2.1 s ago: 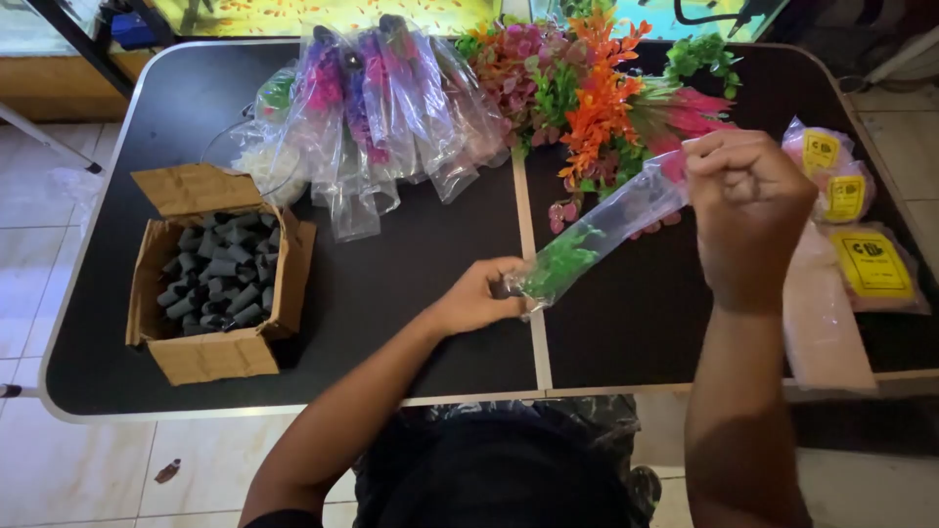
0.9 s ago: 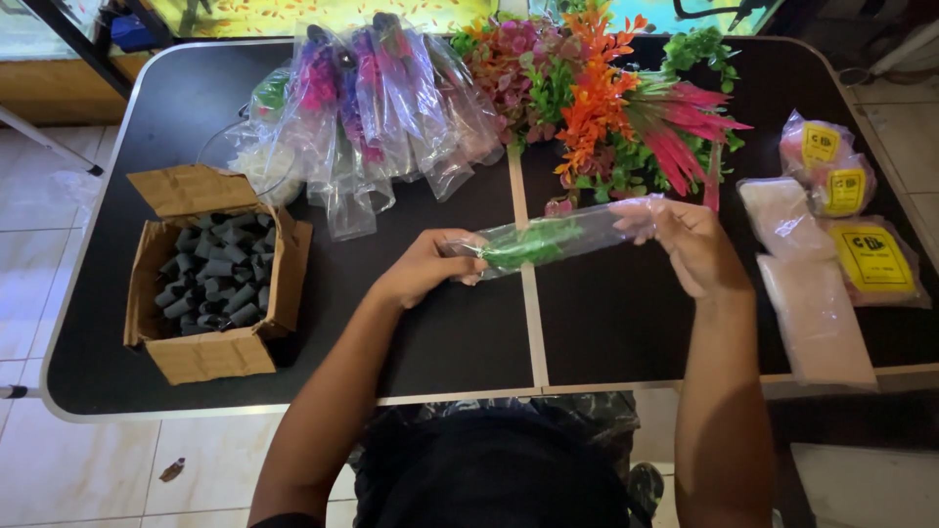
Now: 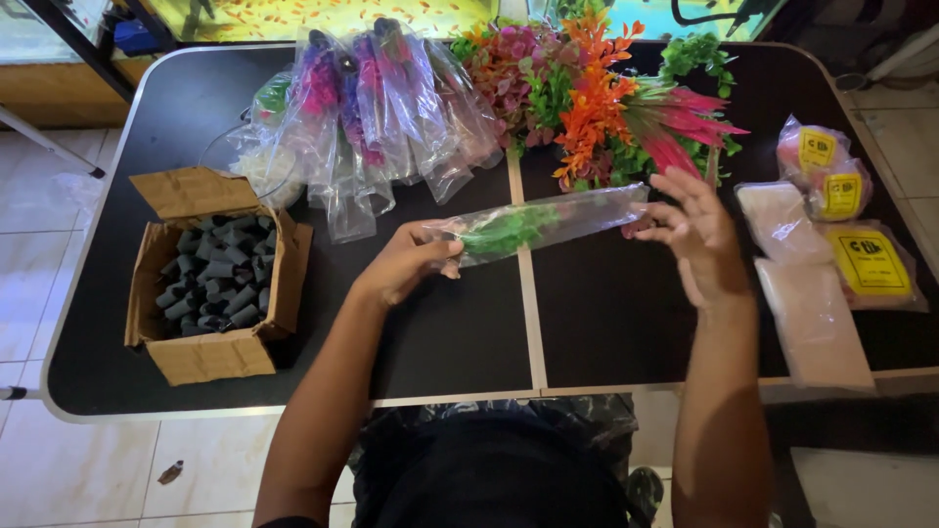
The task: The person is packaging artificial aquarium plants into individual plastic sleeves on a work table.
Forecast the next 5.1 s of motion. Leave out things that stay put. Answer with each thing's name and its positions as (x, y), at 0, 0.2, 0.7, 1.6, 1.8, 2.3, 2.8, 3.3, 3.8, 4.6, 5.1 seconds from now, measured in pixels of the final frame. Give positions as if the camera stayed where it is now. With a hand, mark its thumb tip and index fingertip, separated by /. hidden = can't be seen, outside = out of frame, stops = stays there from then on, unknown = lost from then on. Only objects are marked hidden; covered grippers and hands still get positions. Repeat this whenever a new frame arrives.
green artificial plant in clear sleeve: (528, 224) (532, 226) (549, 243) (545, 298) (532, 302) (502, 281) (485, 275) (474, 270) (427, 228) (336, 110) (335, 120)
left hand: (463, 250)/(469, 231) (471, 254)/(478, 235) (487, 283)/(493, 259) (474, 273)/(493, 249) (472, 268)/(493, 241) (520, 256)/(520, 254) (509, 263)/(502, 237) (499, 257)/(494, 225) (453, 208)/(443, 173) (351, 79)/(314, 45) (344, 71)/(333, 38)
right hand: (672, 225)/(666, 182) (669, 263)/(636, 178) (584, 230)/(574, 230) (542, 245)/(506, 262) (518, 267)/(504, 243) (515, 258)/(516, 231) (508, 266)/(511, 244) (500, 275)/(505, 251) (498, 282)/(497, 261) (497, 284)/(494, 265) (497, 286)/(493, 270)

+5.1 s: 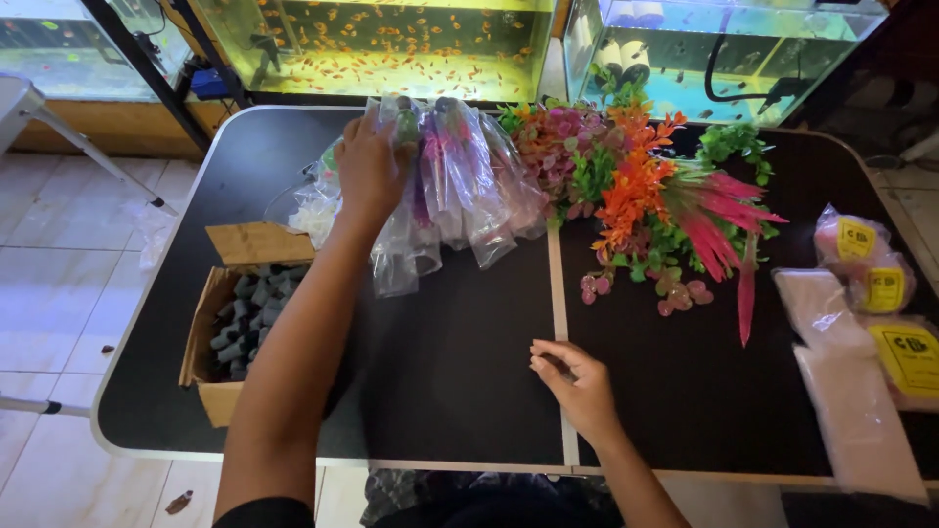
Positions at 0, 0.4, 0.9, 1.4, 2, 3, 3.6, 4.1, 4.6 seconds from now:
left hand: (407, 147)/(400, 118) (472, 182)/(464, 145) (561, 352)/(554, 339) (545, 346)/(544, 337) stops
right hand: (535, 362)/(532, 345) (536, 368)/(532, 348) (579, 372)/(582, 350) (823, 392)/(849, 385) (827, 410)/(840, 402) (846, 421)/(869, 424) (888, 427)/(902, 424) (852, 410)/(870, 421) (869, 413)/(905, 403)

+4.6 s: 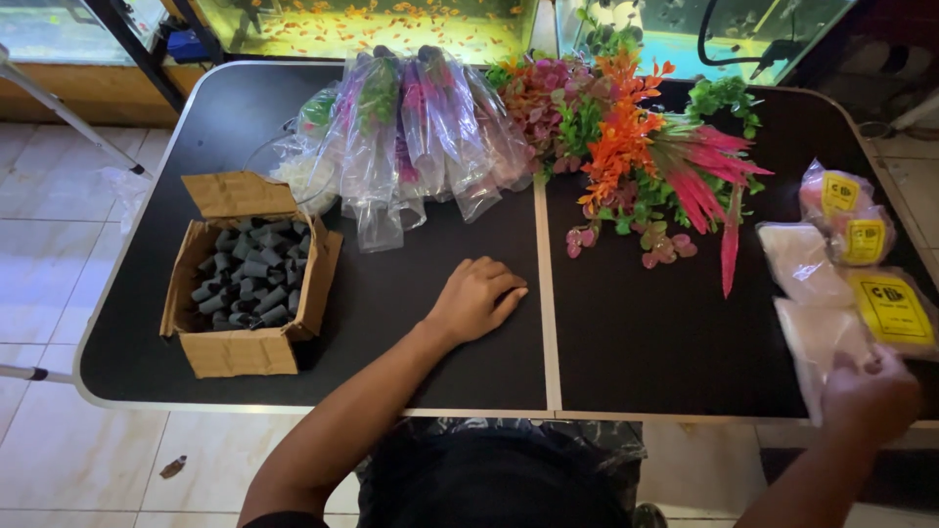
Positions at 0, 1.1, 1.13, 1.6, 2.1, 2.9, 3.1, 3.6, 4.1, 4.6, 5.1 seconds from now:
large white pack of plastic sleeves: (827, 358) (826, 357) (827, 356) (844, 331) (700, 336) (571, 333) (576, 334) (576, 333) (573, 330) (566, 333) (564, 339)
empty clear plastic sleeve: hidden hidden hidden hidden hidden (531, 294) (535, 293) (511, 311) (658, 276) (632, 244) (566, 265)
left hand: (523, 292)/(525, 286) (524, 293)/(524, 290) (523, 292)/(524, 289) (525, 293)/(521, 290) (546, 341)/(543, 303) (539, 359)/(537, 307) (535, 365)/(540, 312) (538, 384)/(536, 327) (538, 378)/(534, 318) (503, 268)/(506, 264) (489, 258)/(485, 257)
right hand: (842, 358)/(877, 347) (896, 347)/(892, 367) (903, 347)/(903, 361) outside/(931, 319) (652, 303)/(624, 293) (532, 334)/(548, 307) (524, 314)/(530, 309) (539, 316)/(537, 323) (692, 282)/(683, 293) (680, 264)/(676, 259) (590, 349)/(619, 332)

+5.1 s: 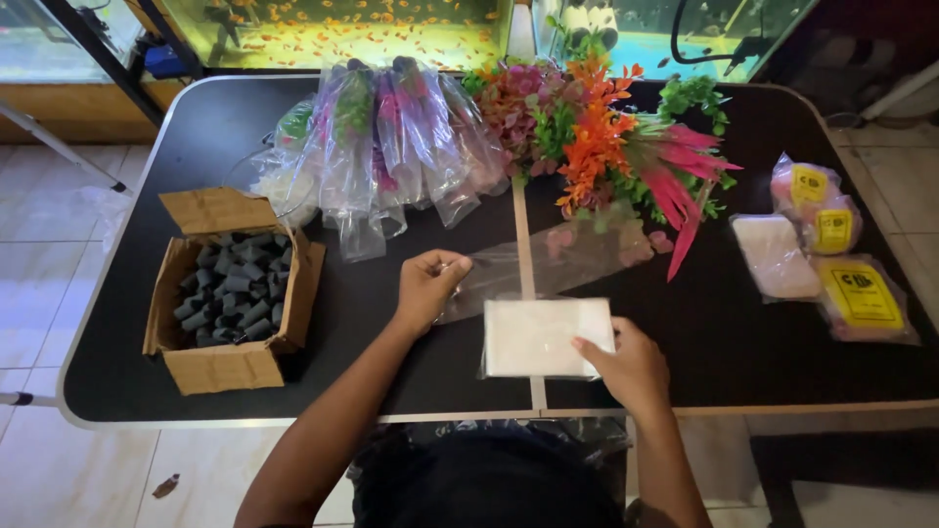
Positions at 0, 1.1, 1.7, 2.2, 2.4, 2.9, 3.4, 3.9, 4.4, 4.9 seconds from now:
large white pack of plastic sleeves: (547, 337) (738, 324) (736, 326) (735, 334) stops
empty clear plastic sleeve: (546, 264) (522, 303) (487, 306) (463, 288) (480, 296) (488, 329) stops
orange artificial plant: (596, 132) (596, 132) (596, 132) (596, 132) (596, 132) (596, 132) (596, 132) (593, 138) (613, 141) (546, 219)
left hand: (470, 260)/(467, 259) (453, 286)/(450, 290) (407, 342)/(406, 309) (415, 351)/(375, 307) (448, 384)/(439, 356) (476, 401)/(505, 388) (490, 364)/(490, 324) (494, 360)/(491, 316) (495, 355)/(488, 312) (543, 282)/(536, 253)
right hand: (573, 345)/(602, 328) (701, 328)/(717, 303) (716, 342)/(735, 331) (544, 355)/(549, 319) (544, 342)/(552, 307) (485, 335)/(487, 287) (558, 197)/(571, 190) (597, 149)/(605, 153) (637, 164)/(639, 164) (580, 227)/(574, 232)

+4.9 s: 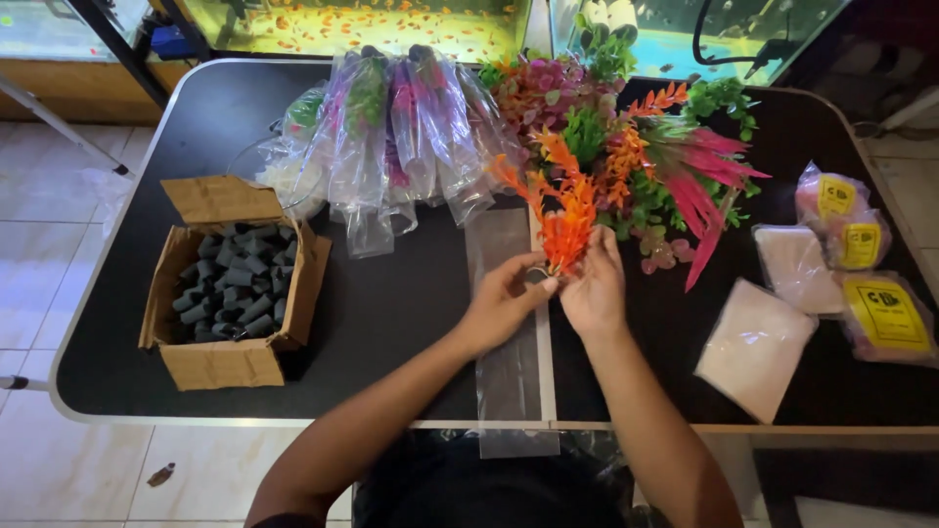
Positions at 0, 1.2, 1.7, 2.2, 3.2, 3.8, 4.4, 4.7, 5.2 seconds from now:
empty clear plastic sleeve: (508, 334) (508, 334) (508, 334) (508, 334) (508, 334) (499, 323) (504, 288) stops
orange artificial plant: (565, 220) (523, 284) (535, 290) (553, 328) (561, 338) (569, 314) (571, 302) (576, 302) (605, 298)
left hand: (557, 285)/(550, 254) (484, 254)/(489, 225) (474, 241)/(479, 216) (495, 258)/(505, 244) (488, 262)/(487, 248) (491, 441)/(508, 389) (522, 390)/(520, 350) (515, 370)/(507, 364) (521, 382)/(510, 374)
right hand: (598, 230)/(591, 234) (474, 310)/(485, 223) (517, 323)/(506, 252) (605, 265)/(506, 272) (544, 304)/(518, 288) (559, 273)/(538, 264) (568, 264)/(570, 245) (577, 262)/(574, 249) (633, 259)/(581, 238)

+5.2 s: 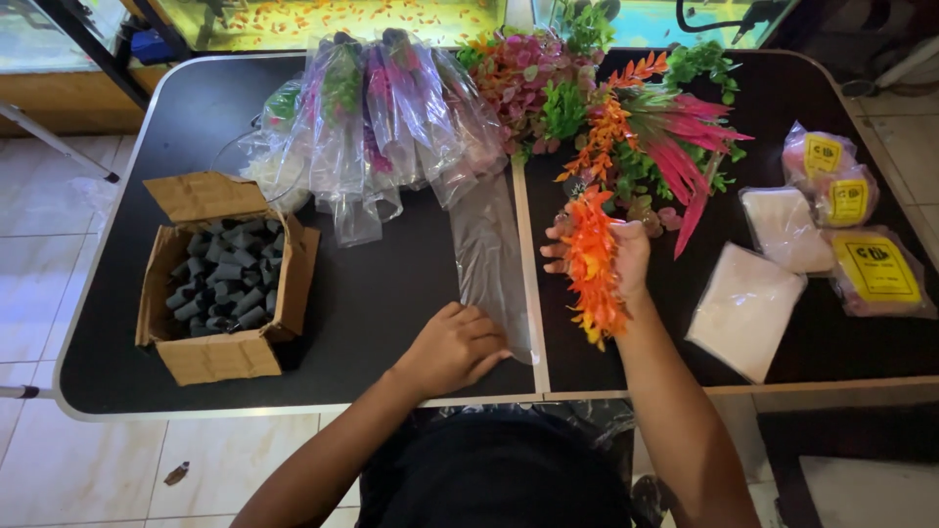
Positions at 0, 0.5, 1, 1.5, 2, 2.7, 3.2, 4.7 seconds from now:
orange artificial plant: (593, 265) (583, 269) (589, 275) (592, 275) (585, 282) (609, 445) (609, 447) (604, 428)
left hand: (513, 354)/(504, 347) (510, 342)/(498, 342) (513, 364)/(499, 358) (502, 344)/(491, 348) (514, 339)/(503, 338) (537, 370)/(525, 338) (524, 348)/(532, 349) (526, 342)/(526, 321)
right hand: (619, 226)/(567, 209) (606, 221)/(560, 211) (600, 233)/(550, 212) (594, 226)/(550, 210) (586, 225)/(541, 223) (568, 432)/(553, 391) (571, 429)/(552, 384) (574, 390)/(552, 377)

